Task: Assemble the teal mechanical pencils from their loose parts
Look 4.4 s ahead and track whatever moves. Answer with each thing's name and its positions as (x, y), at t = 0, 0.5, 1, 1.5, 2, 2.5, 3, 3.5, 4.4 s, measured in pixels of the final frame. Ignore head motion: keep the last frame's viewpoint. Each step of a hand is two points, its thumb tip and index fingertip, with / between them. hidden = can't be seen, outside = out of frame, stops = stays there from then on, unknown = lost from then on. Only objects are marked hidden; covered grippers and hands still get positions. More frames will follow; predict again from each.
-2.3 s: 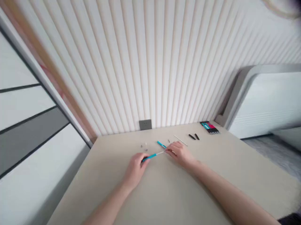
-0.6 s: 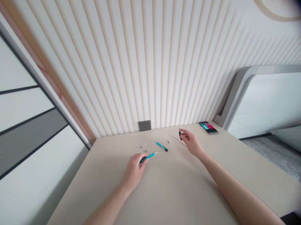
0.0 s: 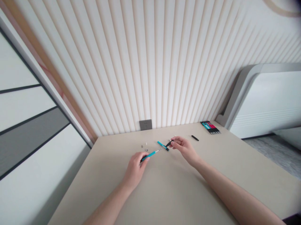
black pencil grip: (169, 144) (168, 144) (168, 145) (168, 145) (164, 150) (162, 154) (162, 158) stops
right hand: (172, 142)/(172, 141) (172, 142)/(171, 141) (171, 145)/(170, 143) (171, 144)/(170, 142) (167, 150)/(167, 147) (166, 155)/(165, 153) (166, 154)/(169, 166) stops

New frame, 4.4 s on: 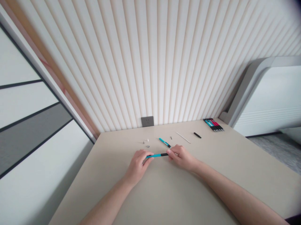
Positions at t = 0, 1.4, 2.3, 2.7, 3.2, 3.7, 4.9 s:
right hand: (167, 152)/(169, 161) (168, 155)/(168, 157) (168, 157)/(170, 162) (167, 159)/(163, 154) (167, 161)/(168, 164) (167, 157)/(165, 159) (161, 159)/(160, 159)

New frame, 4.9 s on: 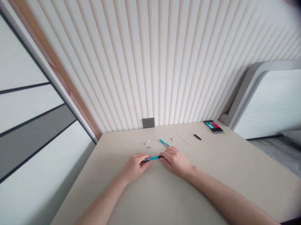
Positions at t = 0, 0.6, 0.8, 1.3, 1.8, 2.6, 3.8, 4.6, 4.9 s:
teal pencil barrel: (151, 159) (141, 148) (141, 148) (151, 156) (150, 156) (152, 156) (154, 159) (155, 154) (154, 155)
black pencil grip: (161, 157) (149, 141) (150, 142) (161, 152) (161, 151) (162, 153) (163, 159) (166, 152) (166, 153)
silver cone tip: (149, 148) (158, 147) (161, 147) (169, 147) (166, 149) (167, 153) (168, 158) hidden hidden
left hand: (151, 161)/(151, 160) (141, 150)/(140, 152) (141, 150)/(141, 153) (150, 158)/(150, 159) (150, 158)/(149, 159) (150, 158)/(151, 158) (152, 160)/(153, 159) (148, 153)/(148, 160) (149, 157)/(149, 156)
right hand: (161, 160)/(160, 159) (148, 149)/(149, 150) (151, 149)/(151, 152) (170, 144)/(168, 145) (168, 148)/(167, 147) (168, 150)/(166, 157) (168, 156)/(173, 169) (171, 152)/(172, 158) (169, 150)/(175, 163)

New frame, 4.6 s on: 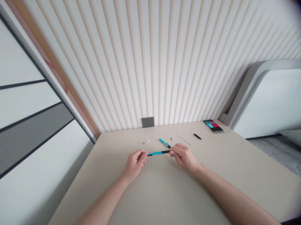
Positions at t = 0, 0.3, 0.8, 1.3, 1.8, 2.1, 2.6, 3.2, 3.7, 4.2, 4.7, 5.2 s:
teal pencil barrel: (154, 154) (153, 154) (152, 154) (148, 152) (150, 155) (151, 156) (160, 137) (205, 124) stops
black pencil grip: (166, 152) (165, 153) (164, 153) (156, 162) (155, 169) (155, 170) (166, 147) hidden hidden hidden hidden hidden
left hand: (147, 153)/(148, 160) (148, 157)/(148, 156) (148, 157)/(148, 156) (147, 150)/(141, 141) (150, 151)/(147, 143) (149, 152)/(147, 144) (144, 149)/(140, 140) (153, 154)/(154, 153) (153, 155)/(154, 154) (153, 156)/(155, 156) stops
right hand: (171, 152)/(172, 158) (169, 149)/(175, 162) (169, 150)/(173, 161) (160, 168)/(163, 172) (157, 170)/(156, 174) (157, 171)/(155, 176) (167, 150)/(166, 150) (209, 130)/(210, 132) (210, 128)/(211, 129) stops

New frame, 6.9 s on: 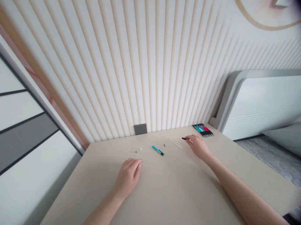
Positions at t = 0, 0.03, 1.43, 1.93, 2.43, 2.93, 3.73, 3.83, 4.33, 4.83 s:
black pencil grip: (185, 139) (184, 139) (143, 165) (145, 167) (146, 166) (146, 165) (147, 167) stops
small white plastic piece: (141, 149) (141, 149) hidden (142, 152) (154, 152) (167, 153) stops
left hand: (140, 165)/(145, 161) (141, 166)/(146, 161) (142, 168)/(143, 168) (144, 170)/(146, 169) (145, 170)/(148, 164) (144, 170)/(148, 161) (145, 171)/(148, 164) (145, 171)/(149, 163) (145, 170)/(149, 163) (146, 171)/(149, 165)
right hand: (185, 141)/(184, 141) (184, 141)/(182, 141) (140, 150)/(139, 150) (146, 154)/(145, 154) (170, 152)/(166, 148) (173, 147)/(168, 145) (171, 151)/(167, 150) (169, 153)/(166, 152) (169, 149)/(167, 149) (172, 148)/(167, 145)

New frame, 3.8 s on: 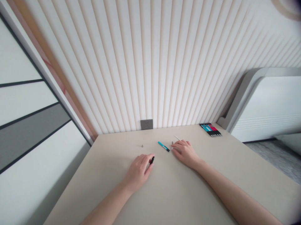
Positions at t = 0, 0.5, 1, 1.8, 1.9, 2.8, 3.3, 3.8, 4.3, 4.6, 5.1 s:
black pencil grip: (152, 161) (152, 160) (153, 161) (157, 166) (157, 166) (156, 165) (154, 163) (154, 162) (156, 165) (155, 165) (152, 162)
small metal spring: (172, 142) hidden hidden (160, 162) (160, 163) hidden hidden hidden hidden hidden hidden
thin white refill tube: (179, 139) (179, 139) (179, 139) (179, 139) (179, 139) (179, 139) (182, 141) (178, 139) (168, 151) (167, 153) (158, 155)
left hand: (151, 165)/(154, 157) (151, 164)/(155, 157) (152, 165)/(155, 159) (155, 170)/(159, 166) (155, 170)/(159, 167) (155, 168)/(158, 165) (153, 167)/(156, 163) (153, 166)/(156, 161) (154, 169)/(157, 165) (154, 168)/(157, 165) (152, 166)/(154, 163)
right hand: (174, 149)/(171, 148) (174, 145)/(172, 145) (178, 144)/(172, 141) (163, 162)/(159, 163) (162, 163)/(159, 163) (167, 158)/(161, 155) (186, 142)/(185, 145) (183, 140)/(180, 141) (166, 156)/(164, 157) (165, 156)/(164, 158) (167, 157)/(163, 152)

